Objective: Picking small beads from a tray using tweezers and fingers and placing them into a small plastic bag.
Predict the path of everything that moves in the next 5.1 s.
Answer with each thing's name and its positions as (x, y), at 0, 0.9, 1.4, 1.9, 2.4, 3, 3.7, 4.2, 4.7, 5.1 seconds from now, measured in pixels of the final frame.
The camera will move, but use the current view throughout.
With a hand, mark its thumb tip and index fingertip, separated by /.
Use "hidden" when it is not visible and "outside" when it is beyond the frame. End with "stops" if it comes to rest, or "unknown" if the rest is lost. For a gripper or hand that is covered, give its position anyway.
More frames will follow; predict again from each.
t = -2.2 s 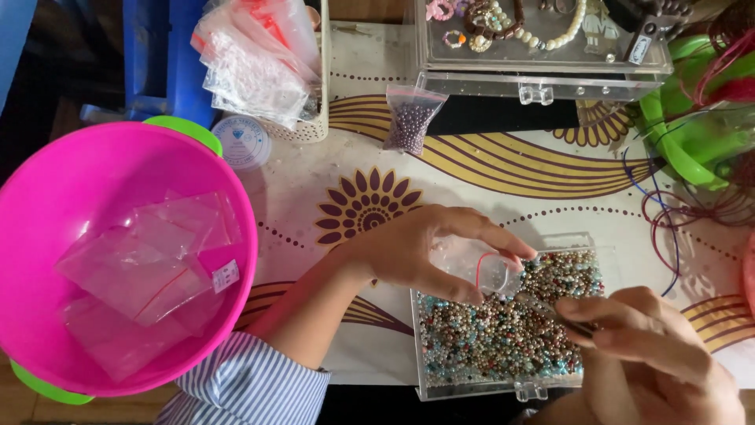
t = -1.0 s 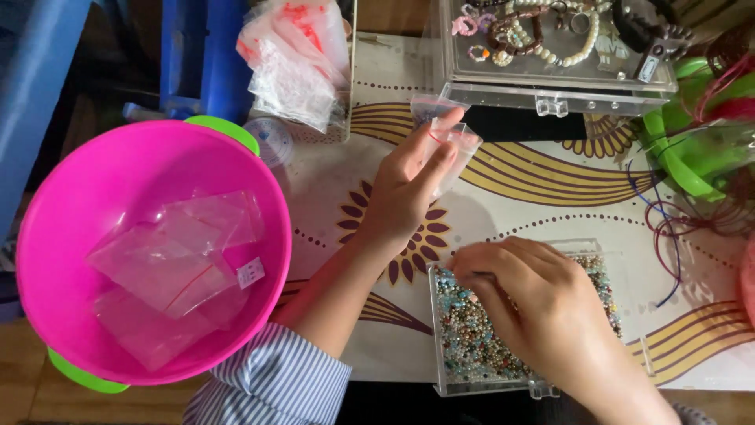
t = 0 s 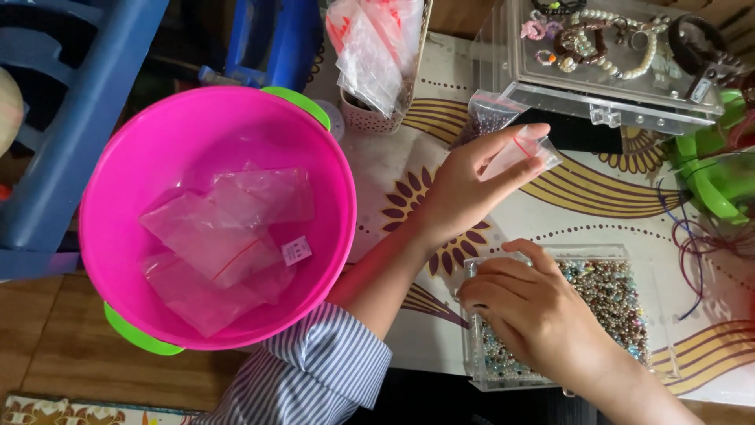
small clear zip bag with red line: (520, 153) (526, 161) (530, 171) (533, 179) (536, 176) (536, 178) (555, 245) (567, 230) (576, 226) (579, 255)
metal tweezers: hidden hidden hidden hidden hidden hidden (637, 285) (568, 328) (606, 311) (642, 294)
left hand: (542, 162)/(548, 129) (548, 173)/(557, 142) (553, 184)/(561, 156) (555, 193)/(565, 165) (556, 195)/(565, 167) (555, 196)/(565, 167) (566, 277)/(601, 235) (579, 257)/(597, 221) (585, 253)/(600, 213) (578, 296)/(619, 249)
right hand: (477, 297)/(469, 304) (482, 341)/(467, 352) (476, 335)/(478, 343) (471, 339)/(469, 342) (479, 378)/(466, 374) (475, 365)/(458, 366) (651, 280)/(653, 292) (563, 328)/(539, 323) (541, 331)/(530, 318) (668, 333)/(667, 315)

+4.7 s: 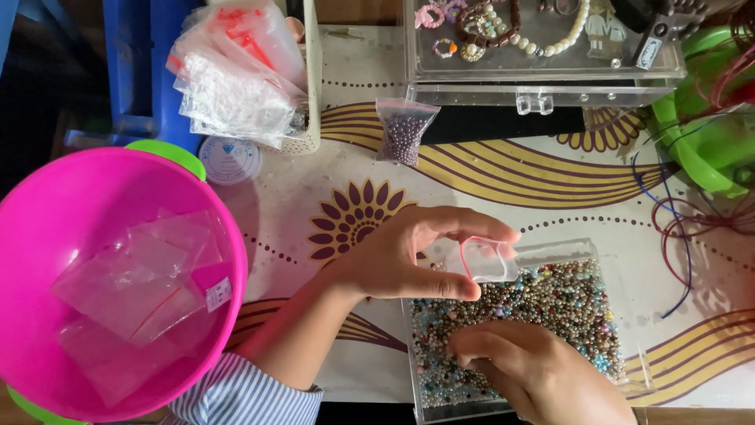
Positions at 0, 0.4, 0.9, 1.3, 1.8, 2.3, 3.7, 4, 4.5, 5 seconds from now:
small clear zip bag with red line: (474, 260) (480, 294) (472, 259) (453, 247) (452, 255) (459, 280) (459, 270) (459, 292) (453, 264) (455, 275)
metal tweezers: (524, 350) (553, 336) (553, 313) (485, 382) (478, 389) (510, 388) (458, 381) (565, 354) (451, 366) (515, 378)
left hand: (475, 297)/(509, 237) (479, 342)/(524, 284) (481, 295)/(516, 240) (465, 281)/(496, 225) (462, 291)/(498, 234) (457, 324)/(504, 264) (461, 307)/(507, 257) (460, 337)/(505, 286) (454, 300)/(501, 248) (457, 316)/(504, 261)
right hand: (470, 366)/(457, 351) (576, 388)/(579, 362) (537, 322)/(570, 307) (479, 381)/(470, 379) (462, 389)/(458, 383) (489, 390)/(495, 389) (470, 378)/(463, 377) (547, 345)/(599, 382) (448, 361)/(448, 363) (519, 371)/(536, 392)

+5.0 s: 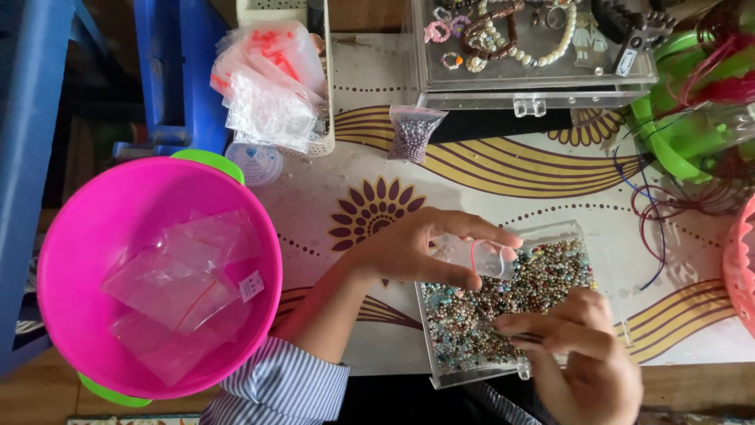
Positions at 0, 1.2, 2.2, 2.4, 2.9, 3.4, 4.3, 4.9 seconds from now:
small clear zip bag with red line: (474, 255) (471, 243) (474, 251) (474, 252) (479, 265) (472, 238) (475, 261) (474, 253)
metal tweezers: (526, 338) (461, 331) (490, 338) (481, 342) (568, 337) (478, 332) (573, 327) (470, 318)
left hand: (479, 288)/(514, 243) (480, 270)/(509, 233) (482, 278)/(514, 242) (483, 279)/(515, 243) (485, 299)/(519, 259) (477, 260)/(512, 225) (479, 295)/(519, 251) (483, 284)/(517, 242)
right hand: (528, 333)/(544, 346) (460, 328)/(454, 324) (497, 333)/(499, 343) (483, 336)/(475, 334) (565, 329)/(604, 365) (483, 332)/(487, 337) (563, 318)/(606, 346) (467, 317)/(469, 317)

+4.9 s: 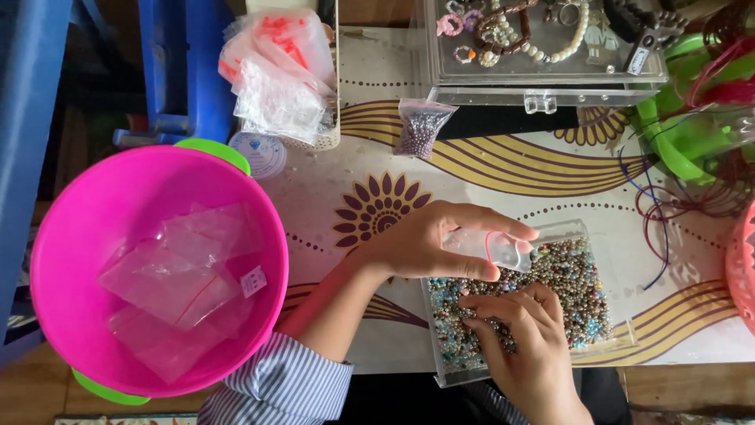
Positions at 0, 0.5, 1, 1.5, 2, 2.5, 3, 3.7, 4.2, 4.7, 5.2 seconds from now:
small clear zip bag with red line: (487, 248) (488, 248) (489, 248) (489, 249) (489, 259) (487, 242) (488, 247) (488, 254) (486, 255) (487, 266) (486, 254)
metal tweezers: (479, 315) (477, 314) (477, 313) (497, 318) (584, 318) (483, 310) (511, 315) (476, 314) (485, 313) (585, 330) (488, 300)
left hand: (497, 280)/(531, 238) (499, 283)/(533, 241) (498, 283)/(533, 241) (497, 284)/(533, 243) (495, 295)/(533, 250) (497, 271)/(529, 230) (497, 279)/(532, 237) (494, 287)/(534, 248) (493, 289)/(532, 248) (491, 299)/(530, 256) (491, 288)/(526, 246)
right hand: (475, 314)/(478, 314) (473, 311)/(474, 309) (475, 310)/(474, 310) (500, 316)/(498, 323) (565, 310)/(615, 328) (475, 303)/(471, 302) (509, 312)/(518, 322) (470, 308)/(470, 314) (480, 310)/(480, 317) (564, 320)/(613, 338) (475, 301)/(486, 301)

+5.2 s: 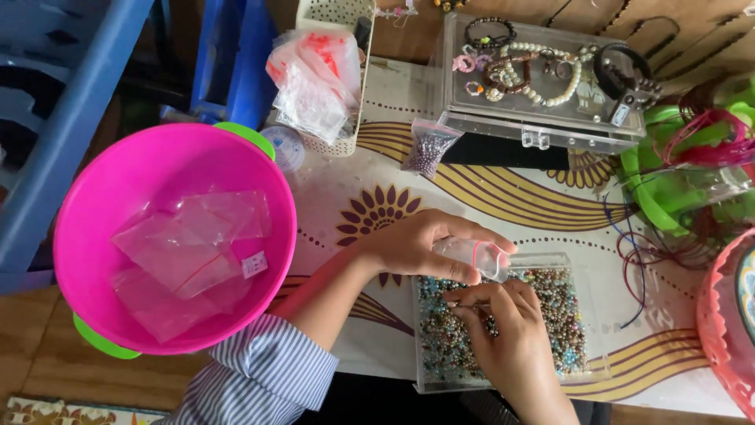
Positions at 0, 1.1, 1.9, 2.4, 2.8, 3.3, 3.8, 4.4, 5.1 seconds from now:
metal tweezers: (472, 307) (511, 321) (474, 305) (489, 313) (555, 327) (461, 337) (477, 341) (487, 337) (480, 347)
right hand: (460, 306)/(470, 307) (505, 321)/(528, 330) (472, 304)/(473, 304) (486, 317)/(492, 314) (547, 326)/(578, 340) (465, 334)/(466, 336) (477, 337)/(487, 350) (485, 336)/(477, 326) (488, 348)/(489, 355)

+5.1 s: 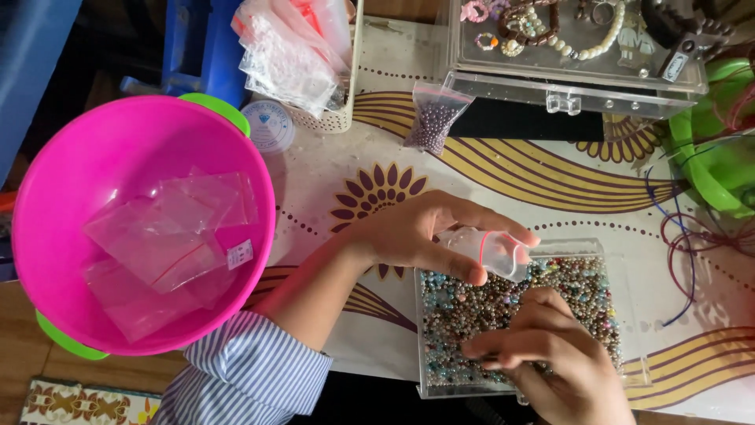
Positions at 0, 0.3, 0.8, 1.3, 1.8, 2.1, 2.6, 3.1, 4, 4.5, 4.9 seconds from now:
small clear zip bag with red line: (484, 250) (486, 271) (488, 255) (489, 265) (498, 253) (489, 194) (481, 173) (490, 177) (492, 189) (490, 198) (491, 199)
metal tweezers: (491, 357) (584, 325) (476, 342) (521, 358) (543, 327) (539, 286) (473, 279) (468, 276) stops
left hand: (482, 283)/(531, 243) (480, 314)/(531, 271) (485, 289)/(532, 248) (485, 305)/(533, 262) (499, 285)/(539, 248) (498, 221)/(516, 173) (497, 202)/(510, 144) (499, 203)/(517, 153) (503, 218)/(522, 165) (501, 228)/(527, 179) (503, 228)/(530, 183)
right hand: (500, 358)/(502, 366) (560, 317)/(613, 336) (477, 337)/(462, 332) (533, 368)/(532, 375) (546, 337)/(559, 349) (517, 274)/(529, 285) (466, 297)/(454, 299) (458, 291)/(448, 288) stops

